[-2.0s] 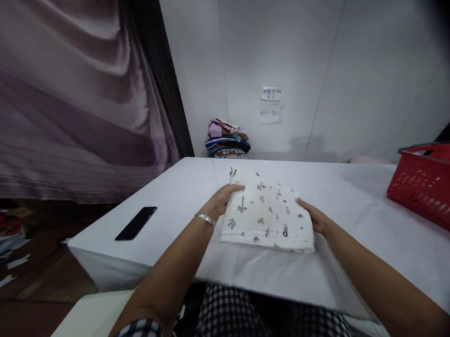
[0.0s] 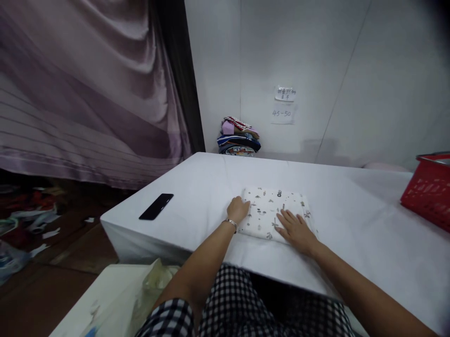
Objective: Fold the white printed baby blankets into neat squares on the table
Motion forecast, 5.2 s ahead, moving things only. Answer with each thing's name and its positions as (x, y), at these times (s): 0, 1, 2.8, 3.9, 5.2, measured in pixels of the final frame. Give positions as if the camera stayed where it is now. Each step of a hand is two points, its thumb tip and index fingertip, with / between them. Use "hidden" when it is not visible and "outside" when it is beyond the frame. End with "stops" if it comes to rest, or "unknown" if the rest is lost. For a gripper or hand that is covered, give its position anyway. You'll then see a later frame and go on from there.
white printed baby blanket: (274, 213) (276, 216) (275, 223) (273, 206) (272, 206)
left hand: (249, 202)/(242, 202) (261, 200)/(256, 194) (255, 198)/(260, 192) (259, 222)/(257, 215) (265, 217)/(264, 219)
right hand: (278, 228)/(277, 213) (283, 209)/(288, 200) unknown

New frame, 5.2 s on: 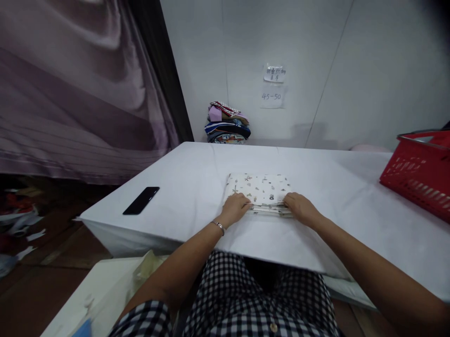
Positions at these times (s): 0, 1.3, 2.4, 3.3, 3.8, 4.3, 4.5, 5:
left hand: (252, 204)/(251, 205) (248, 208)/(250, 208) (237, 212)/(238, 206) (246, 213)/(247, 200) (244, 207)/(247, 204) (250, 202)/(249, 193) stops
right hand: (288, 204)/(286, 209) (288, 211)/(282, 211) (291, 216)/(281, 209) (288, 218)/(280, 208) (249, 221)/(248, 203) (268, 207)/(272, 195) (269, 206)/(272, 196) (267, 187)/(273, 180)

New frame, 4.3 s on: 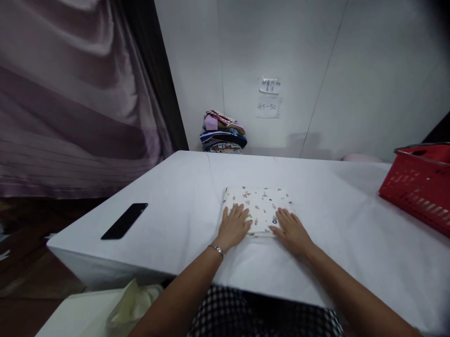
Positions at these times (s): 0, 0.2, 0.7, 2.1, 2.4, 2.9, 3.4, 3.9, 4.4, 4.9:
left hand: (249, 222)/(248, 211) (249, 221)/(248, 211) (250, 222)/(248, 211) (247, 203)/(241, 194) (247, 203)/(241, 194) (238, 216)/(236, 205) (246, 231)/(246, 226) (247, 228)/(247, 232) (254, 231)/(257, 230) (254, 231)/(257, 231)
right hand: (270, 228)/(273, 212) (271, 227)/(273, 214) (267, 203)/(273, 195) unknown

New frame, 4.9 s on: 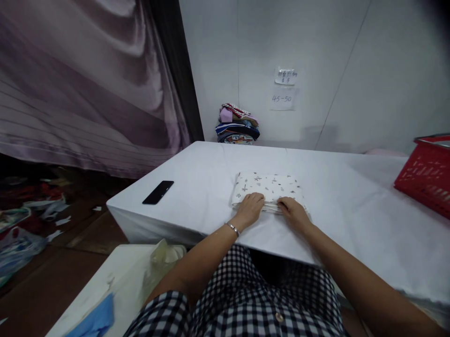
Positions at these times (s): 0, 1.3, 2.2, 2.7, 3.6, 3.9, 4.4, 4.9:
left hand: (262, 204)/(264, 205) (257, 206)/(260, 205) (239, 200)/(242, 202) (238, 203)/(242, 202) (237, 204)/(237, 206) (233, 204)/(234, 203) stops
right hand: (281, 205)/(277, 203) (279, 209)/(271, 207) (267, 206)/(262, 205) (252, 203)/(248, 204) (251, 204)/(245, 201) (251, 206)/(245, 204) stops

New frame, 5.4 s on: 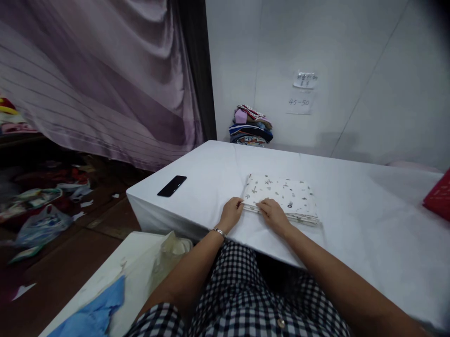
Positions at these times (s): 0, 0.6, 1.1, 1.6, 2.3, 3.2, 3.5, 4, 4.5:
left hand: (242, 204)/(244, 203) (258, 211)/(262, 202) (289, 213)/(290, 211) (319, 217)/(309, 215) (319, 211)/(312, 216) (316, 212)/(313, 216) (318, 217)/(315, 217) (316, 214)/(311, 214) (316, 212)/(313, 212)
right hand: (260, 209)/(255, 206) (292, 217)/(286, 210) (322, 216)/(321, 221) (319, 217)/(321, 222) (318, 217)/(324, 225) (318, 217)/(322, 225) (320, 218)/(323, 224) (324, 220)/(321, 221) (318, 219)/(324, 224)

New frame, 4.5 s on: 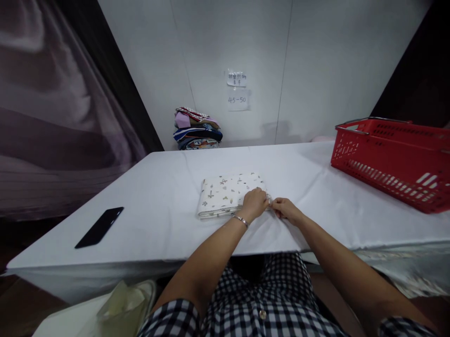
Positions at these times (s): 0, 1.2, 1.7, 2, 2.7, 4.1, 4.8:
left hand: (266, 200)/(264, 201) (268, 205)/(265, 203) (259, 209)/(260, 209) (221, 212)/(222, 212) (207, 216)/(209, 214) (220, 216)/(224, 212) (218, 211)/(222, 210)
right hand: (269, 205)/(275, 208) (270, 204)/(272, 204) (269, 202)/(272, 199) (269, 203)/(272, 201) (268, 202)/(269, 199) (252, 210)/(245, 207) (250, 210)/(244, 207)

